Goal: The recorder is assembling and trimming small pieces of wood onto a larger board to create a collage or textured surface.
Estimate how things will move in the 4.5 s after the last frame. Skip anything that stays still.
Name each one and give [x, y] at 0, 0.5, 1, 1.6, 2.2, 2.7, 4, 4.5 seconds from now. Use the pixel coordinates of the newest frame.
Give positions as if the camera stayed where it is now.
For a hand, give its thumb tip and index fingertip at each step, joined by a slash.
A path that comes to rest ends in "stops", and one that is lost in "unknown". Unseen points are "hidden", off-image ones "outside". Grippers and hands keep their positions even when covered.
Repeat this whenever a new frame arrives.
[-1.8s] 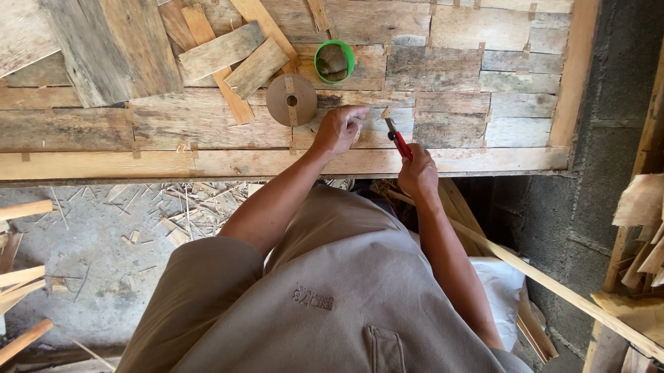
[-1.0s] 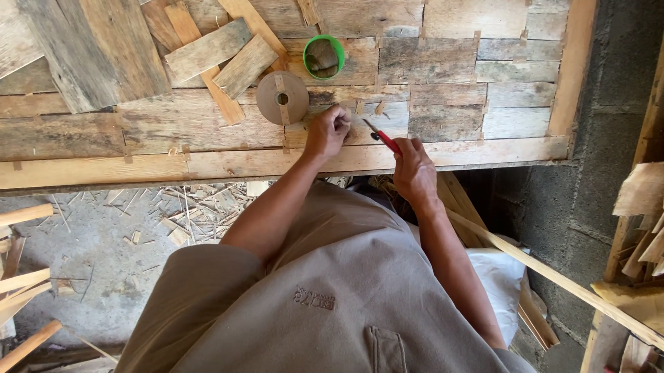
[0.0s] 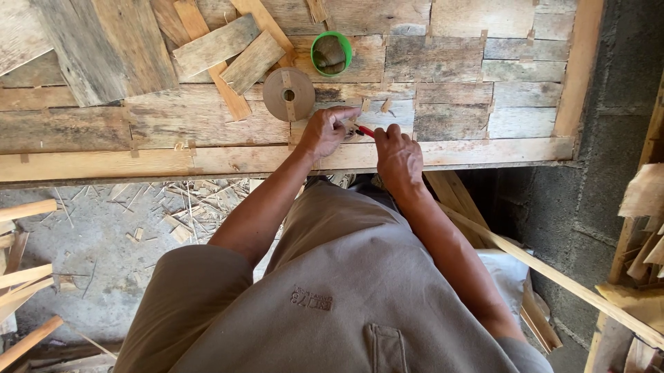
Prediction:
red utility knife: [367, 132] [383, 134] [371, 134] [362, 130] [361, 129] [390, 126] [426, 109] [426, 109]
small piece of brown tape: hidden hidden [344, 123] [342, 119] [342, 119] [345, 119] [345, 82] [329, 55]
left hand: [341, 127]/[360, 111] [344, 123]/[350, 121] [343, 118]/[344, 113] [342, 123]/[349, 113] [343, 123]/[351, 110] [349, 127]/[352, 109] [336, 82]/[329, 54] [324, 56]/[306, 31]
right hand: [391, 145]/[382, 135] [404, 152]/[398, 144] [392, 147]/[383, 134] [387, 145]/[375, 128] [385, 147]/[373, 127] [398, 143]/[397, 133] [347, 81]/[350, 80] [339, 51]/[344, 39]

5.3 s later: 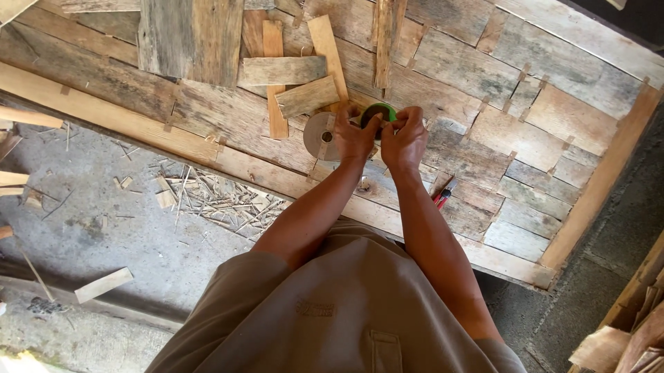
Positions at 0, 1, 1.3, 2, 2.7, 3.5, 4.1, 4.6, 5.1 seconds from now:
small piece of brown tape: [380, 124] [379, 125] [376, 124] [428, 106] [490, 65] [477, 62] [478, 60] [473, 47] [468, 50]
left hand: [378, 115]/[358, 107] [372, 126]/[361, 105] [373, 122]/[364, 106] [422, 105]/[409, 91] [463, 53]/[476, 35] [460, 45]/[480, 34] [456, 47]/[474, 40] [446, 47]/[475, 39] [441, 47]/[484, 23]
right hand: [391, 125]/[401, 115] [399, 134]/[397, 118] [392, 155]/[383, 122] [435, 108]/[432, 109] [489, 65]/[496, 45] [479, 61]/[479, 62] [485, 60]/[483, 59] [477, 46]/[478, 47] [470, 50]/[471, 50]

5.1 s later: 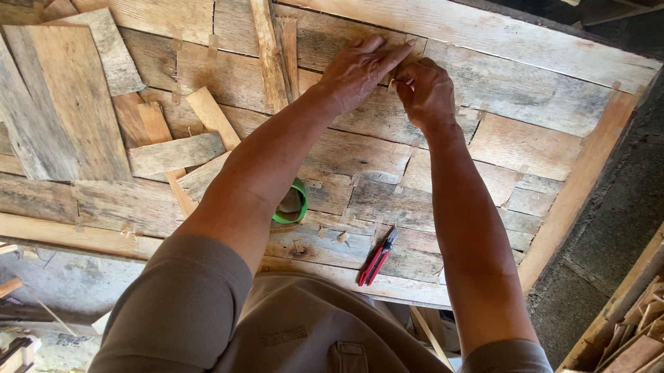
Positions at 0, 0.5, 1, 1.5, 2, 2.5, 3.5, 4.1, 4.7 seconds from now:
red utility knife: [377, 259] [377, 259] [377, 259] [377, 259] [377, 259] [377, 259] [377, 257] [388, 238] [422, 114]
left hand: [366, 70]/[411, 41] [366, 74]/[409, 42] [364, 71]/[409, 39] [366, 72]/[409, 38] [390, 71]/[406, 32] [384, 76]/[404, 42] [405, 55]/[419, 44] [411, 66]/[416, 41] [408, 74]/[415, 42]
right hand: [396, 83]/[397, 83] [392, 81]/[399, 77] [397, 67]/[402, 72] [398, 73]/[402, 71] [393, 84]/[405, 73] [396, 87]/[406, 73] [375, 258]/[395, 253] [383, 251]/[392, 244] [423, 124]/[426, 116]

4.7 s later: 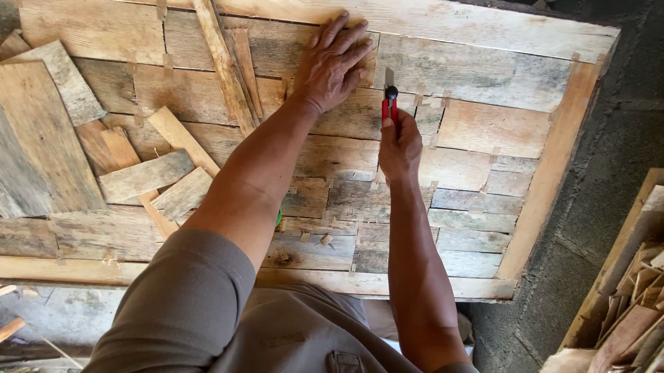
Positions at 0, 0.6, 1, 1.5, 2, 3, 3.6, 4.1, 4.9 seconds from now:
red utility knife: [389, 109] [380, 106] [374, 95] [382, 106] [377, 101] [380, 107] [375, 113] [368, 102] [414, 51]
right hand: [389, 118]/[392, 110] [383, 121]/[387, 94] [381, 126]/[385, 96] [385, 120]/[387, 101] [389, 125]/[387, 96] [381, 121]/[385, 100] [377, 125]/[380, 104] [382, 143]/[388, 104] [441, 56]/[430, 60]

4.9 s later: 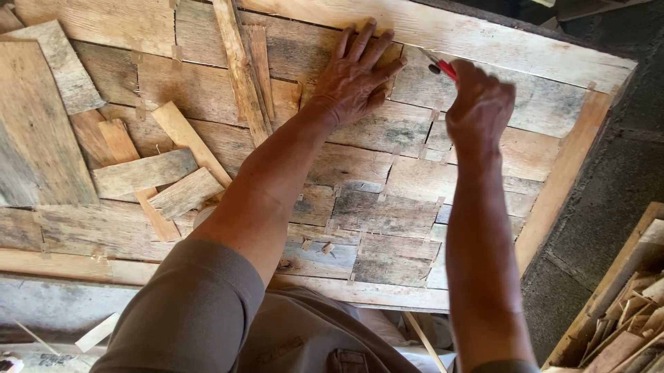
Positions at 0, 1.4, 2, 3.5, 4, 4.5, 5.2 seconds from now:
red utility knife: [446, 69] [443, 58] [546, 84] [419, 189] [421, 189] [421, 185] [435, 180]
left hand: [388, 89]/[407, 56] [391, 96]/[404, 60] [391, 95]/[402, 61] [390, 88]/[399, 38] [386, 86]/[393, 34] [393, 81]/[399, 27] [402, 71]/[416, 23]
right hand: [469, 75]/[456, 77] [473, 65]/[463, 65] [575, 94]/[558, 87] [419, 194]/[433, 181] [419, 194]/[434, 181] [421, 190]/[434, 176] [433, 186]/[445, 173]

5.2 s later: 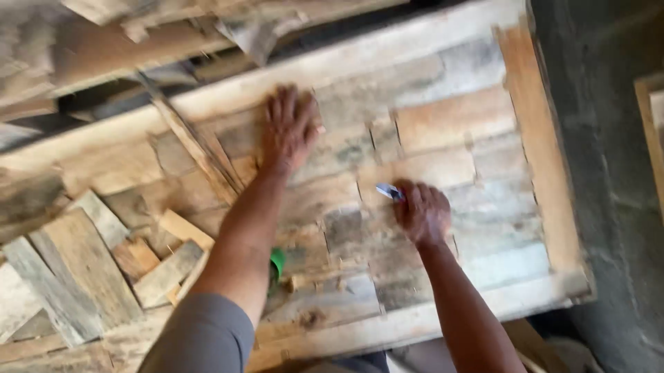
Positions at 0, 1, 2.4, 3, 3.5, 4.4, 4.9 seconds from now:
red utility knife: [396, 194] [391, 194] [391, 190] [398, 182] [396, 184] [339, 85] [339, 81]
left hand: [321, 125]/[311, 92] [316, 121]/[304, 89] [309, 113]/[299, 85] [315, 117]/[307, 92] [320, 120]/[317, 92] [324, 125]/[320, 102] [322, 124]/[318, 99]
right hand: [398, 199]/[401, 183] [391, 195]/[394, 182] [393, 194]/[396, 179] [401, 185]/[403, 172] [401, 187]/[399, 174] [358, 84]/[341, 79] [358, 80]/[346, 78]

